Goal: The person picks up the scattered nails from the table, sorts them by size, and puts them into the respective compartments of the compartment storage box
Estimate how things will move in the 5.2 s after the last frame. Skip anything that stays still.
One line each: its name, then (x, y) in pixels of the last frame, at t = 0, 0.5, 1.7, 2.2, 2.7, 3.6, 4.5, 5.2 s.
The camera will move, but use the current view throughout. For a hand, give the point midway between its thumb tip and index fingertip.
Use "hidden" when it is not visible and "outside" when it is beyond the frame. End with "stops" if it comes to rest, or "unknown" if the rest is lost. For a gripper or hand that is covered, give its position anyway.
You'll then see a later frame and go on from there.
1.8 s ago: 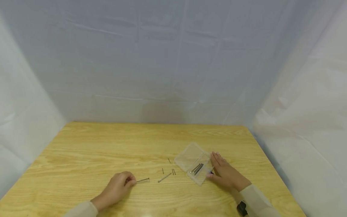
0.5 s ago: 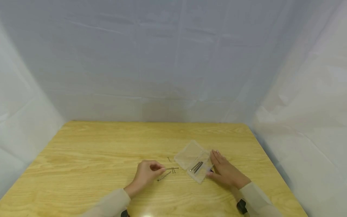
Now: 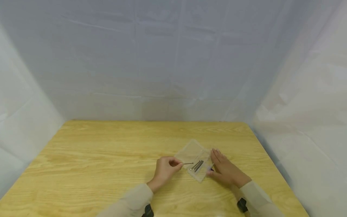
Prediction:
long metal nail: (187, 163) (195, 160) (196, 162) stops
left hand: (178, 162) (187, 158) (190, 162) (184, 158) (165, 158) (155, 176) (155, 175) (153, 173)

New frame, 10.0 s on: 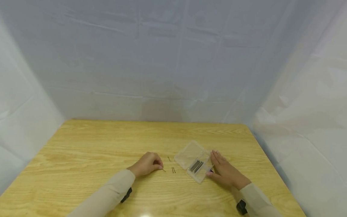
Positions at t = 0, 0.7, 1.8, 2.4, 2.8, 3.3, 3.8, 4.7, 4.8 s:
short dark nail: (164, 170) (164, 169) (197, 171) (199, 172) (198, 172) stops
left hand: (159, 165) (159, 166) (191, 169) (194, 170) (193, 170) (193, 170) (182, 159) (165, 154) (165, 155)

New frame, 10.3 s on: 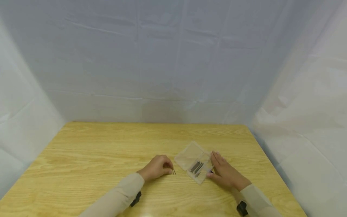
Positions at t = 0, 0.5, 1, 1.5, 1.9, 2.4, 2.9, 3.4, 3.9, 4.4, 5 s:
short dark nail: (173, 172) (173, 173) (173, 175) (174, 175) (174, 174) (176, 169) (191, 169) (198, 173) (199, 174) (198, 178) (198, 178)
left hand: (169, 167) (168, 168) (169, 170) (169, 170) (169, 170) (173, 166) (186, 166) (192, 171) (193, 172) (186, 166) (171, 165)

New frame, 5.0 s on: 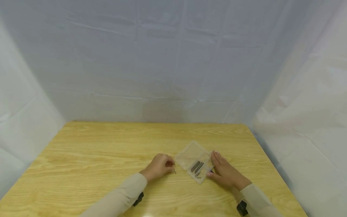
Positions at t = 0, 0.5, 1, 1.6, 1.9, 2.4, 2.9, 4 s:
short dark nail: (175, 171) (175, 171) (175, 171) (175, 171) (175, 171) (180, 173) (191, 170) (200, 175)
left hand: (171, 165) (170, 166) (170, 166) (169, 167) (169, 167) (173, 169) (185, 167) (195, 171)

